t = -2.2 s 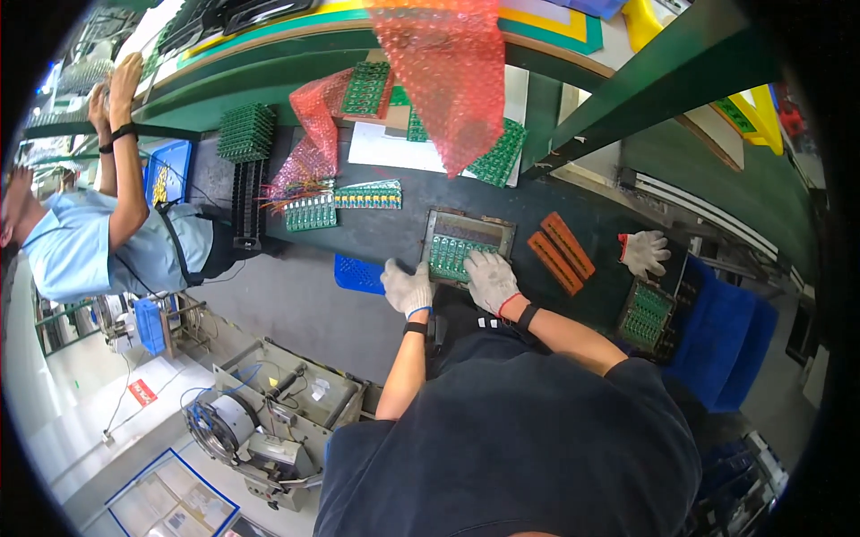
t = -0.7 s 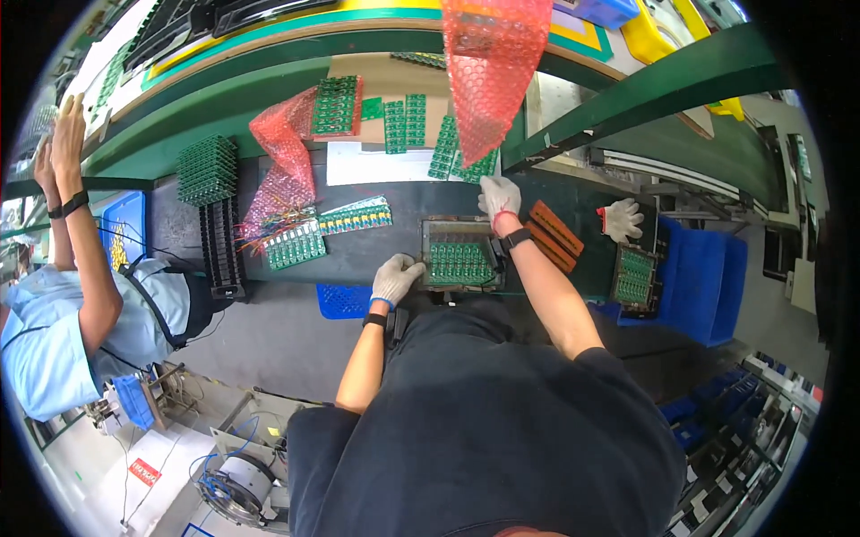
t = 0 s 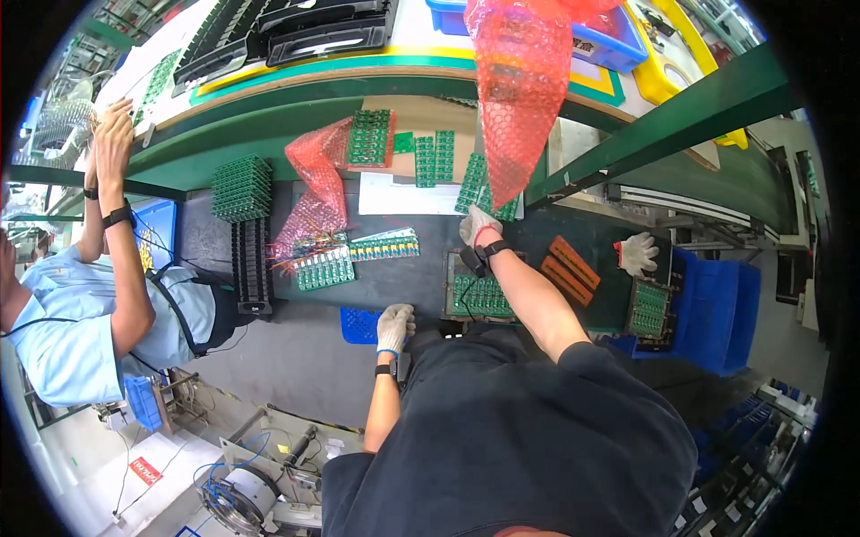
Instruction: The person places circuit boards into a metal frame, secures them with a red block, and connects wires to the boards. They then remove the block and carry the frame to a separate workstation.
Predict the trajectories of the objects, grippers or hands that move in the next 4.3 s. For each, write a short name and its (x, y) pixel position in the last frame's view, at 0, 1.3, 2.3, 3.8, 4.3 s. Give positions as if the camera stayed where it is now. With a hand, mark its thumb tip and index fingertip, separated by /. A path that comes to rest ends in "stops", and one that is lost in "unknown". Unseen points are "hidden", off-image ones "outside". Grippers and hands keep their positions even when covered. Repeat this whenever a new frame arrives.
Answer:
green circuit board panel: (474, 184) (486, 275) (483, 268) (475, 272) (476, 270)
left hand: (409, 306)/(411, 307) (443, 272)/(442, 268) (450, 269)/(436, 272) (444, 288)/(442, 273) (454, 292)/(453, 276)
right hand: (471, 204)/(466, 213) (520, 270)/(517, 273) (515, 259)/(516, 254) (504, 299)/(502, 279) (504, 298)/(503, 278)

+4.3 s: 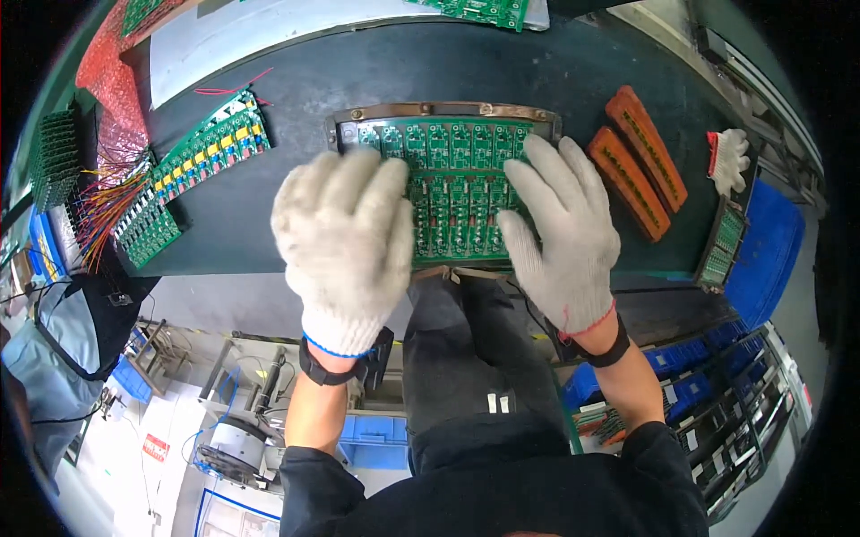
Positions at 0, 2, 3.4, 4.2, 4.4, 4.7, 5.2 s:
metal frame holding circuit boards: (446, 188) (446, 188) (439, 182) (446, 181) (474, 170) (471, 165) (613, 228)
green circuit board panel: (450, 146) (440, 150) (436, 150) (437, 145) (461, 135) (462, 131) (599, 176)
left hand: (396, 203)/(389, 167) (391, 223)/(376, 186) (379, 272)/(379, 254) (335, 209)/(325, 192) (354, 184)/(345, 169) (356, 164)/(349, 159) (518, 197)/(507, 179)
right hand: (519, 213)/(520, 168) (525, 234)/(523, 194) (512, 308)/(511, 275) (571, 237)/(581, 203) (573, 224)/(582, 191) (539, 167)/(537, 161) (669, 240)/(663, 234)

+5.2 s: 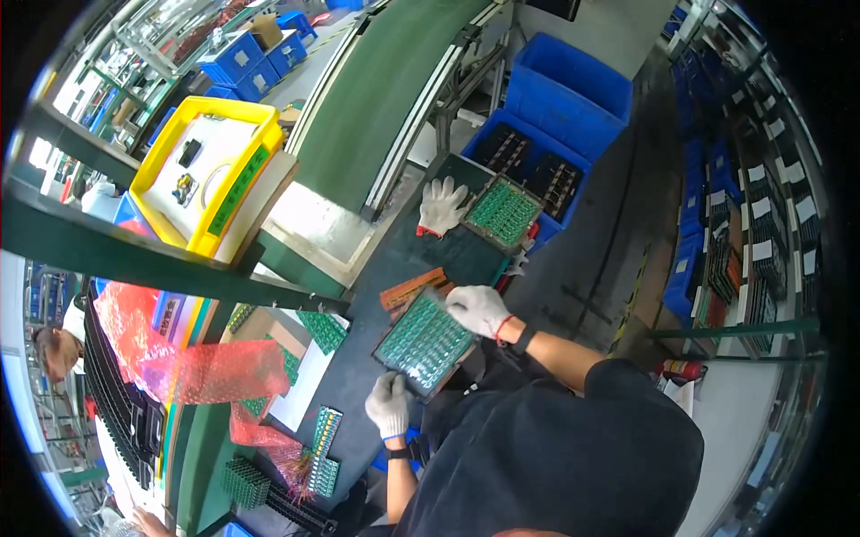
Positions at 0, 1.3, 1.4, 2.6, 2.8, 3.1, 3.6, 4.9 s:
metal frame holding circuit boards: (425, 344) (487, 220) (490, 217) (460, 230) (473, 227) (476, 225) (477, 220) (492, 214)
green circuit board panel: (411, 333) (476, 211) (479, 207) (450, 220) (463, 218) (466, 217) (467, 214) (482, 206)
metal frame holding circuit boards: (504, 213) (504, 213) (504, 213) (504, 213) (504, 213) (504, 213) (504, 213) (521, 229)
left hand: (399, 374)/(395, 372) (463, 233)/(462, 237) (466, 231)/(464, 234) (442, 252)/(436, 251) (449, 248)/(441, 246) (455, 250)/(450, 253) (459, 247)/(458, 254) (467, 240)/(477, 251)
right hand: (450, 306)/(451, 304) (506, 184)/(504, 184) (509, 182)/(507, 182) (479, 200)/(477, 200) (487, 192)/(487, 192) (493, 190)/(492, 189) (495, 183)/(493, 183) (516, 190)/(511, 196)

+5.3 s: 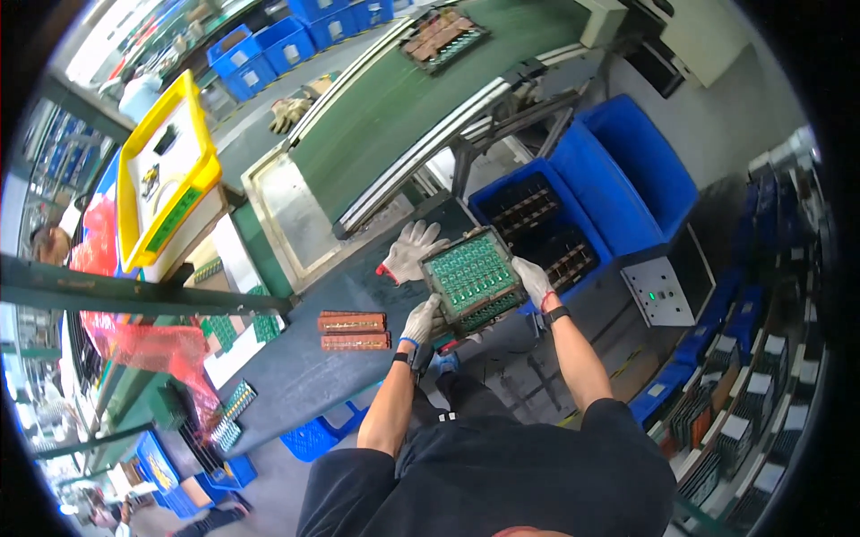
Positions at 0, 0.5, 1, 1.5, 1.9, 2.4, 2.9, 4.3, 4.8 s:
metal frame holding circuit boards: (472, 273) (484, 295) (541, 392) (570, 468) (601, 477) (630, 408) (642, 377) (640, 372) (633, 376)
green circuit board panel: (466, 260) (459, 274) (510, 346) (538, 422) (567, 429) (592, 387) (608, 366) (607, 364) (597, 373)
metal frame holding circuit boards: (486, 307) (481, 338) (505, 416) (517, 471) (553, 480) (588, 420) (603, 392) (602, 390) hidden
left hand: (431, 294)/(440, 303) (410, 297)/(415, 310) (463, 344)/(461, 351) (505, 412)/(499, 411) (538, 423)/(531, 419) (567, 382)/(559, 381) (590, 355)/(580, 355) (582, 361)/(577, 353) (583, 368)/(581, 360)
right hand: (510, 258)/(506, 258) (506, 287)/(499, 286) (537, 383)/(532, 376) (541, 461)/(537, 456) (567, 465)/(563, 458) (591, 426)/(587, 422) (604, 404)/(599, 401) (607, 398)/(601, 400) (589, 409)/(589, 410)

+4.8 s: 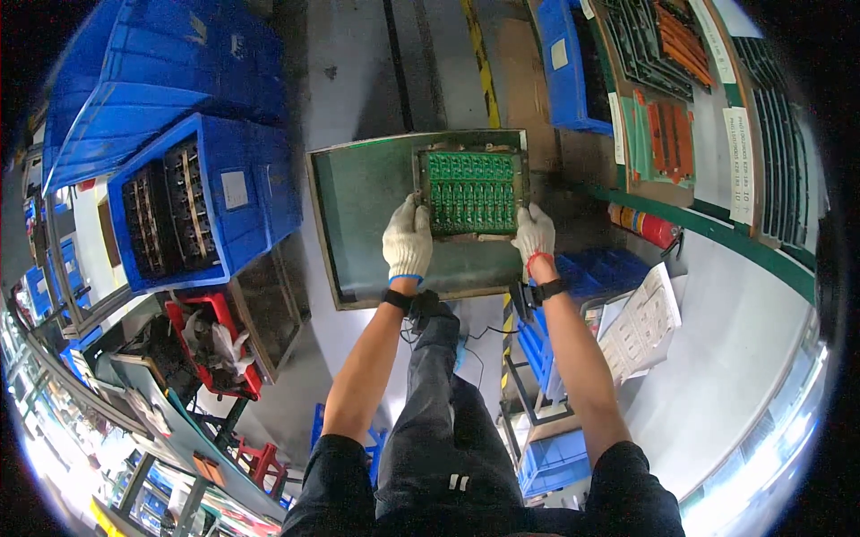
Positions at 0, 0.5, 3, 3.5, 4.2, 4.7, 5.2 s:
metal frame holding circuit boards: (470, 192) (466, 189) (460, 223) stops
red slotted block: (203, 467) (203, 467) (203, 467) (203, 467) (225, 463) (216, 470) (222, 452)
red slotted block: (215, 473) (215, 473) (215, 473) (215, 473) (237, 475) (226, 480) (225, 460)
left hand: (421, 207)/(413, 194) (424, 209)/(415, 201) (315, 455)/(319, 448) (352, 478)/(356, 472) (352, 464)/(358, 458) (259, 435)/(264, 423) (248, 423)/(253, 411)
right hand: (518, 209)/(523, 203) (520, 208)/(526, 207) (244, 369)/(243, 364) (168, 414)/(165, 392) (268, 437)/(233, 432) (257, 446)/(225, 427) (247, 442)/(242, 423)

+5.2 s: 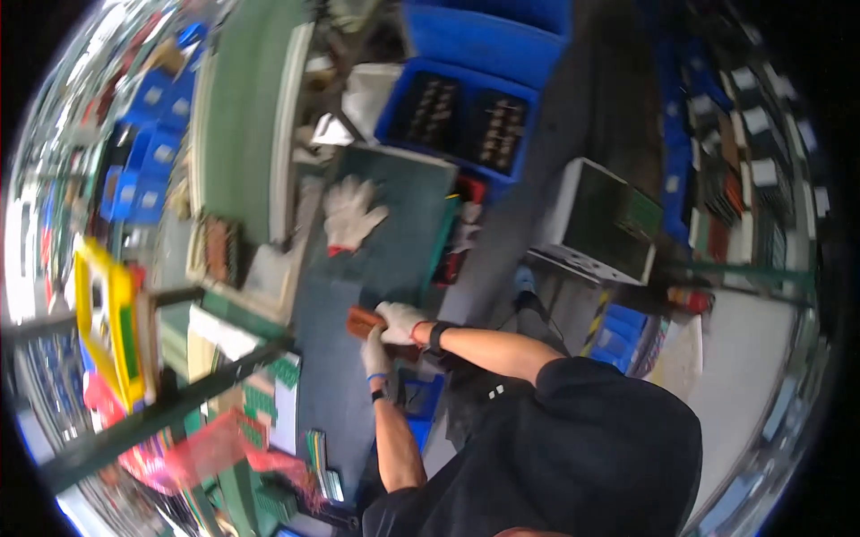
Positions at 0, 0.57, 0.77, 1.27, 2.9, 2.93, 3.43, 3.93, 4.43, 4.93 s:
red slotted block: (368, 318) (568, 234) (587, 212) (576, 185) hidden hidden hidden hidden hidden hidden
red slotted block: (363, 329) (548, 228) (572, 203) (567, 174) hidden hidden hidden hidden hidden hidden
metal frame with red blocks and wired boards: (219, 250) (219, 250) hidden hidden (242, 262) (242, 273) (355, 358) (358, 360) (362, 363) (358, 368)
left hand: (377, 324)/(382, 319) (534, 246)/(526, 246) (564, 216)/(559, 218) (557, 215)/(543, 197) (367, 392)/(375, 390) (367, 394)/(375, 391) (375, 376)/(367, 380) (396, 371)/(380, 370) (409, 374)/(406, 369) (406, 374)/(403, 370)
right hand: (379, 334)/(381, 316) (545, 252)/(548, 250) (571, 223)/(571, 222) (563, 211)/(572, 205) (265, 252)/(263, 241) (269, 261)/(265, 249) (390, 345)/(382, 340) (405, 340)/(400, 323) (424, 346)/(416, 340) (424, 347)/(415, 344)

